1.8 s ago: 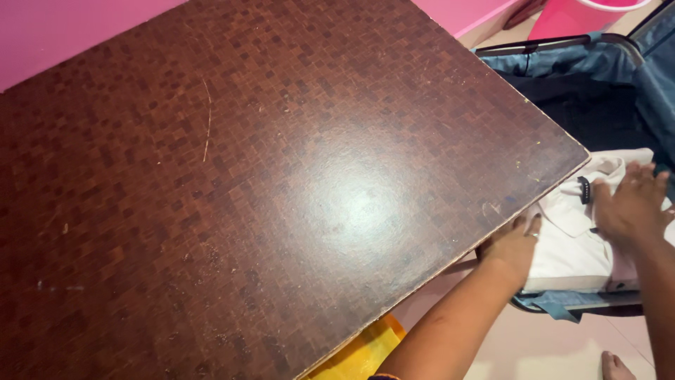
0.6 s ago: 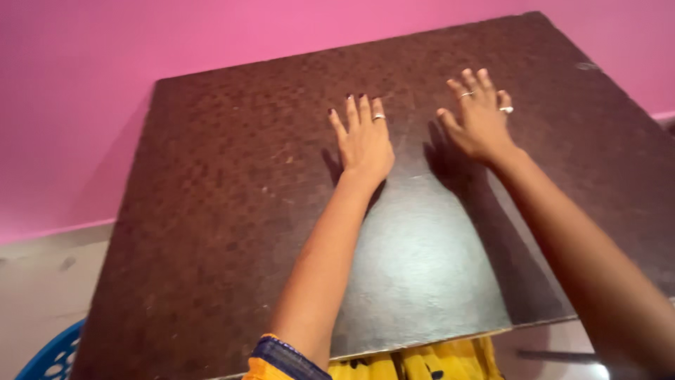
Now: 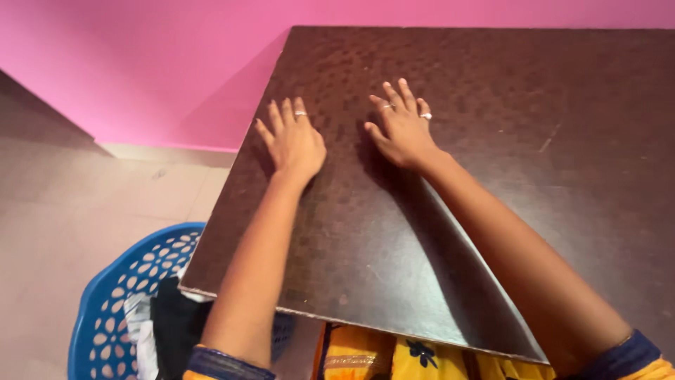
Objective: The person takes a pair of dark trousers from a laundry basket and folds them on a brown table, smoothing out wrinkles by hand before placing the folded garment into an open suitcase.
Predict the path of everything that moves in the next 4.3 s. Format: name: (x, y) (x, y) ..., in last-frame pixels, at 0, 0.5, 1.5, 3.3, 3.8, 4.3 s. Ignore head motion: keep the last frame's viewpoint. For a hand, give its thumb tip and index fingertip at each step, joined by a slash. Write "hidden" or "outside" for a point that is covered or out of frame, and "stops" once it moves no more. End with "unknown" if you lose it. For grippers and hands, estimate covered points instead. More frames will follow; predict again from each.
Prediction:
dark trousers: (177, 327) (177, 327) (200, 342) (532, 57) (534, 106) (515, 129)
left hand: (312, 131)/(294, 98) (191, 197)/(163, 181) (216, 340)/(205, 341) outside (563, 117)/(575, 25) (479, 97)/(489, 34)
right hand: (369, 128)/(375, 97) (227, 179)/(228, 146) (201, 330)/(195, 307) outside (653, 3)/outside (528, 121)/(548, 79)

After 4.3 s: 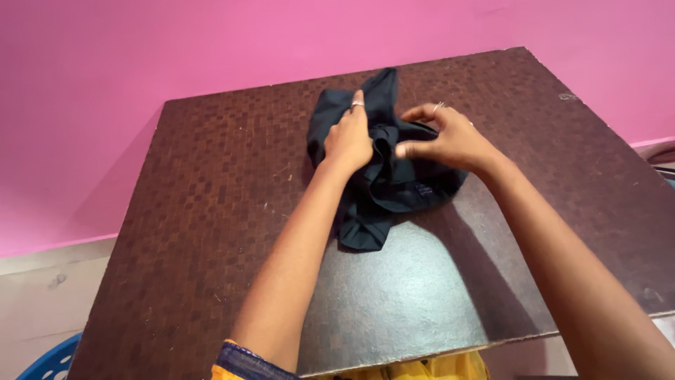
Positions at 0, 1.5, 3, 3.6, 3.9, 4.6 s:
dark trousers: (382, 164) (385, 166) (364, 161) (376, 138) (376, 133) (386, 162)
left hand: (364, 140)/(357, 92) (426, 174)/(425, 151) (348, 82)/(336, 66) (278, 96)/(272, 66) (275, 53)/(269, 45) (310, 137)/(323, 127)
right hand: (401, 154)/(408, 120) (444, 169)/(442, 154) (398, 168)/(379, 114) (473, 111)/(466, 94) (480, 61)/(463, 72) (433, 133)/(430, 101)

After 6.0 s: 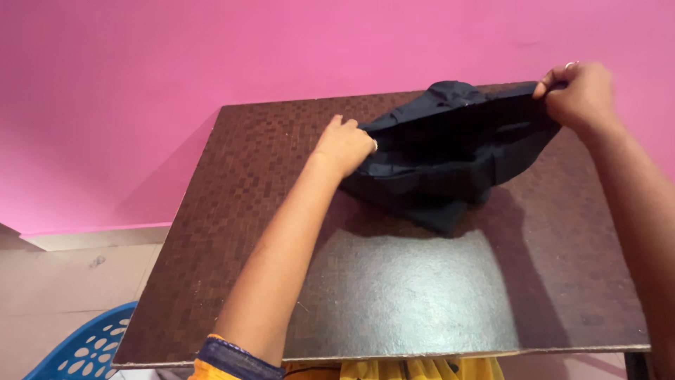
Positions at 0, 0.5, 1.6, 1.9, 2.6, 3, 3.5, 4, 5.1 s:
dark trousers: (443, 156) (435, 166) (395, 189) (392, 189) (389, 188) (390, 181) (399, 161) (423, 125) (422, 161)
left hand: (360, 149)/(365, 151) (384, 98)/(360, 116) (351, 158)/(347, 159) (351, 160)/(347, 161) (348, 153)/(341, 159) (342, 169)/(330, 165) (333, 107)/(324, 99) outside (328, 63)/(329, 42)
right hand: (558, 99)/(541, 94) (546, 111)/(528, 95) (450, 168)/(442, 147) (449, 159)/(443, 147) (453, 168)/(448, 150) (461, 158)/(461, 158) (497, 167)/(499, 144) (576, 6)/outside (564, 15)/(589, 16)

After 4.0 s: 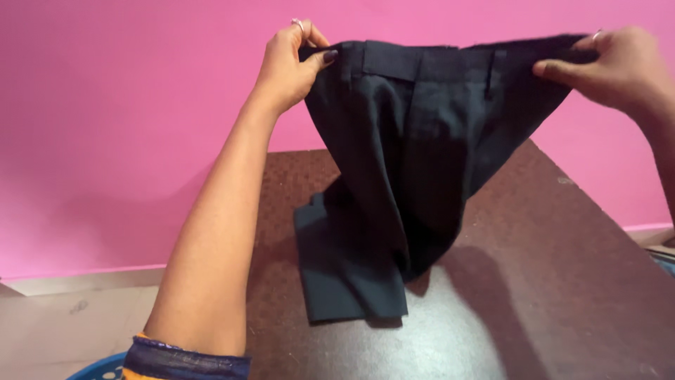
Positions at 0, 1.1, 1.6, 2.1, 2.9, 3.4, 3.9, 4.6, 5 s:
dark trousers: (411, 169) (411, 202) (413, 206) (405, 222) (403, 229) (409, 215) (402, 212) (400, 210) (405, 205)
left hand: (335, 55)/(324, 53) (324, 113)/(325, 95) (342, 82)/(338, 81) (369, 88)/(367, 85) (384, 143)/(377, 132) (396, 85)/(379, 74) (426, 66)/(418, 38) (427, 73)/outside (420, 80)/(431, 11)
right hand: (540, 71)/(583, 47) (531, 78)/(553, 79) (523, 102)/(533, 93) (471, 146)/(480, 124) (475, 115)/(476, 115) (490, 99)/(485, 85) (458, 73)/(452, 57) (438, 65)/(442, 33) (447, 115)/(451, 86)

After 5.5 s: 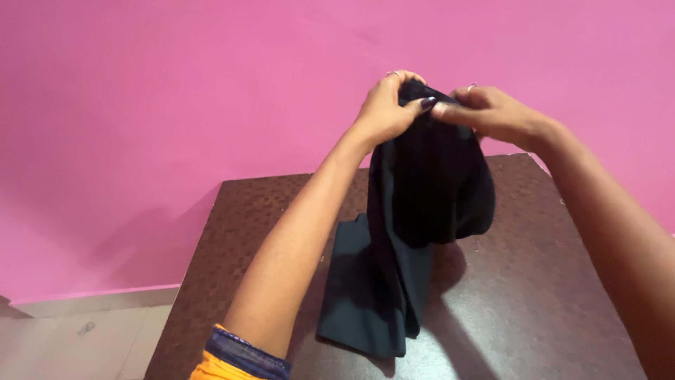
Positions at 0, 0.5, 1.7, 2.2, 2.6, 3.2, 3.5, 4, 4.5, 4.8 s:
dark trousers: (406, 222) (401, 214) (408, 207) (405, 210) (403, 214) (404, 216) (404, 216) (408, 212) (414, 217) (420, 216)
left hand: (428, 106)/(419, 87) (413, 91)/(406, 71) (380, 104)/(371, 87) (378, 104)/(368, 88) (381, 108)/(372, 91) (392, 115)/(386, 95) (394, 115)/(387, 96) (389, 103)/(379, 87) (401, 95)/(391, 78) (425, 96)/(413, 78)
right hand: (437, 112)/(447, 117) (435, 133)/(446, 102) (512, 132)/(503, 125) (494, 159)/(502, 107) (492, 138)/(489, 109) (494, 159)/(479, 134) (492, 155)/(491, 136) (511, 121)/(507, 106) (460, 98)/(488, 81) (451, 103)/(475, 100)

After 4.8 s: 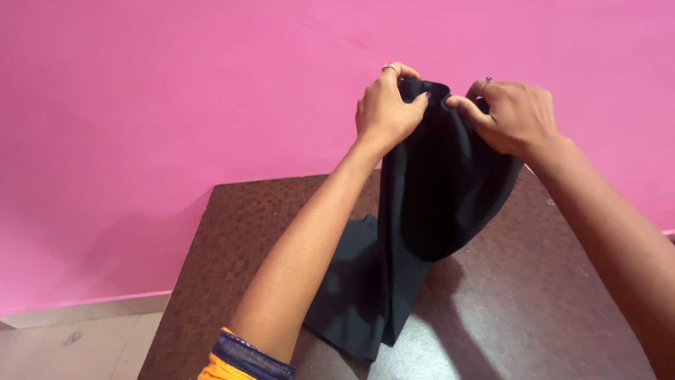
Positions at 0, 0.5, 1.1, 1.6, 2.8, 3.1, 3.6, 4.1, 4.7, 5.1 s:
dark trousers: (420, 216) (423, 220) (377, 233) (326, 210) (414, 253) (415, 253) (443, 255) (466, 254) (441, 258) (439, 260)
left hand: (424, 97)/(412, 79) (417, 107)/(402, 90) (332, 125)/(321, 113) (316, 108)/(306, 91) (552, 249)/(534, 242) (490, 242)/(497, 228) (410, 245)/(396, 225) (345, 223)/(349, 202) (259, 228)/(266, 209) (265, 225)/(270, 215)
right hand: (449, 103)/(473, 100) (505, 98)/(527, 140) (408, 178)/(415, 158) (398, 162)/(391, 145) (520, 221)/(512, 209) (496, 214)/(501, 208) (494, 239)/(500, 223) (520, 247)/(523, 229) (406, 246)/(411, 225) (419, 251)/(426, 226)

